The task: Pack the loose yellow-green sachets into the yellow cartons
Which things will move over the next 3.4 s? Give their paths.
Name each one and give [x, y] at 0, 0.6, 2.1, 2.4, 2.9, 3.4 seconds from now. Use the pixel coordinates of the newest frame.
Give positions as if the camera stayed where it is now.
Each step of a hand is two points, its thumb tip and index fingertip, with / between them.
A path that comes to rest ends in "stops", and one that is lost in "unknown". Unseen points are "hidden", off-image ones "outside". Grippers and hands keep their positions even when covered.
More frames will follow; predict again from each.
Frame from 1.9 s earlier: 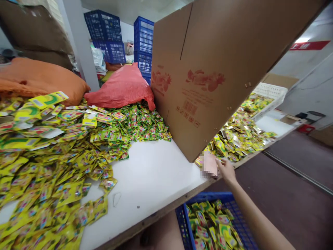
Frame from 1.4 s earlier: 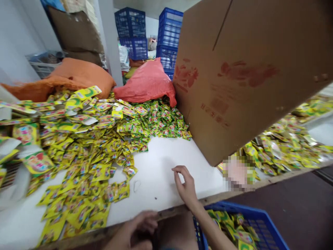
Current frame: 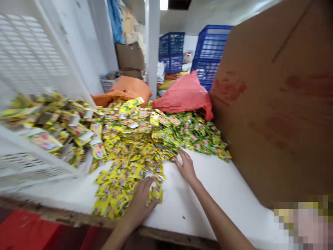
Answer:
white plastic crate: [36, 108] [36, 108] [115, 110] outside outside outside
left hand: [155, 198]/[154, 179] [67, 135]/[1, 125] [108, 171]/[96, 167] [85, 173]/[66, 170] [74, 171]/[42, 170] [75, 170]/[45, 168]
right hand: [177, 161]/[177, 154] [167, 151]/[168, 144] [162, 126]/[162, 121] [44, 76]/[58, 93] outside outside

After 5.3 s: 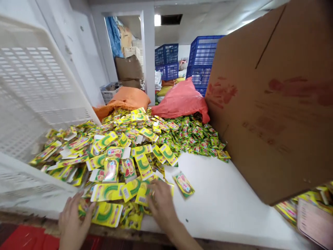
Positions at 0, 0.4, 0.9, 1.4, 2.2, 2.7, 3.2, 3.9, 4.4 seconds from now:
small yellow carton: [184, 184] [195, 182] [176, 205] [172, 197] [165, 199] [180, 213] [181, 212] [195, 212] [197, 220]
bunch of green sachets: hidden hidden [203, 150] [208, 169] [218, 177] stops
bunch of yellow sachets: hidden hidden hidden hidden [185, 182] [200, 196] [203, 198] [204, 196] [204, 196]
yellow sachet: hidden hidden hidden hidden hidden hidden [214, 208] [206, 218] [204, 222]
left hand: [95, 202]/[85, 192] [138, 207]/[131, 195] [181, 204]/[180, 198] [179, 200]/[176, 191] [171, 204]/[167, 196] [184, 214]/[182, 205] [188, 216]/[185, 207] [203, 218]/[202, 209] [203, 217]/[198, 205]
right hand: [151, 196]/[148, 187] [195, 193]/[200, 182] [192, 157]/[194, 150] [197, 179]/[195, 168] [186, 189]/[182, 185] [210, 200]/[203, 190] [217, 206]/[214, 206] [208, 221]/[208, 213] [207, 225]/[207, 216]

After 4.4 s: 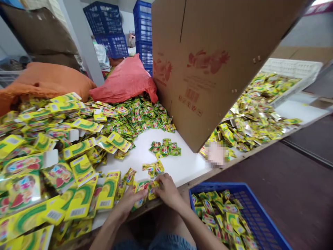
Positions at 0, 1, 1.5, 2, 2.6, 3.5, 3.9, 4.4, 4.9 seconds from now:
smartphone: [215, 153] [216, 153] [215, 153] [213, 158] [209, 168] [202, 167] stops
small yellow carton: [140, 194] [140, 185] [141, 186] stops
right hand: [156, 190]/[156, 183] [221, 151]/[216, 147] [222, 150]/[224, 150] unknown

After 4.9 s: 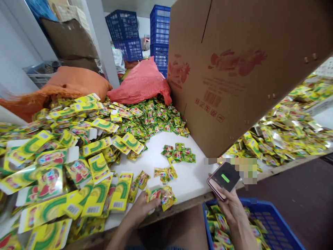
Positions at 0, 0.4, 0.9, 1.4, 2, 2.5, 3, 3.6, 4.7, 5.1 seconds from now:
smartphone: [224, 180] [224, 180] [224, 179] [225, 177] [225, 178] [225, 179] [239, 173] [243, 174] [246, 162] [246, 162]
right hand: [218, 185]/[223, 174] [218, 185]/[223, 173] [217, 184]/[223, 172] [227, 186]/[226, 173] [225, 188]/[226, 174] [223, 191]/[229, 174] [237, 180]/[242, 169] [235, 173]/[240, 169] [237, 171]/[243, 166] [236, 174]/[243, 169]

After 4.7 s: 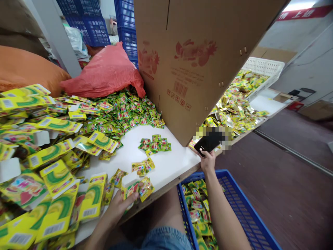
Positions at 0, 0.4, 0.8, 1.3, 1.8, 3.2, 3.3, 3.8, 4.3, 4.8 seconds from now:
right hand: [202, 151]/[206, 146] [202, 154]/[206, 149] [203, 152]/[207, 149] [202, 152]/[207, 146] [202, 152]/[206, 145] [203, 151]/[208, 145] [203, 151]/[208, 145] [203, 151]/[208, 145] [204, 145]/[213, 140] [203, 142]/[213, 138]

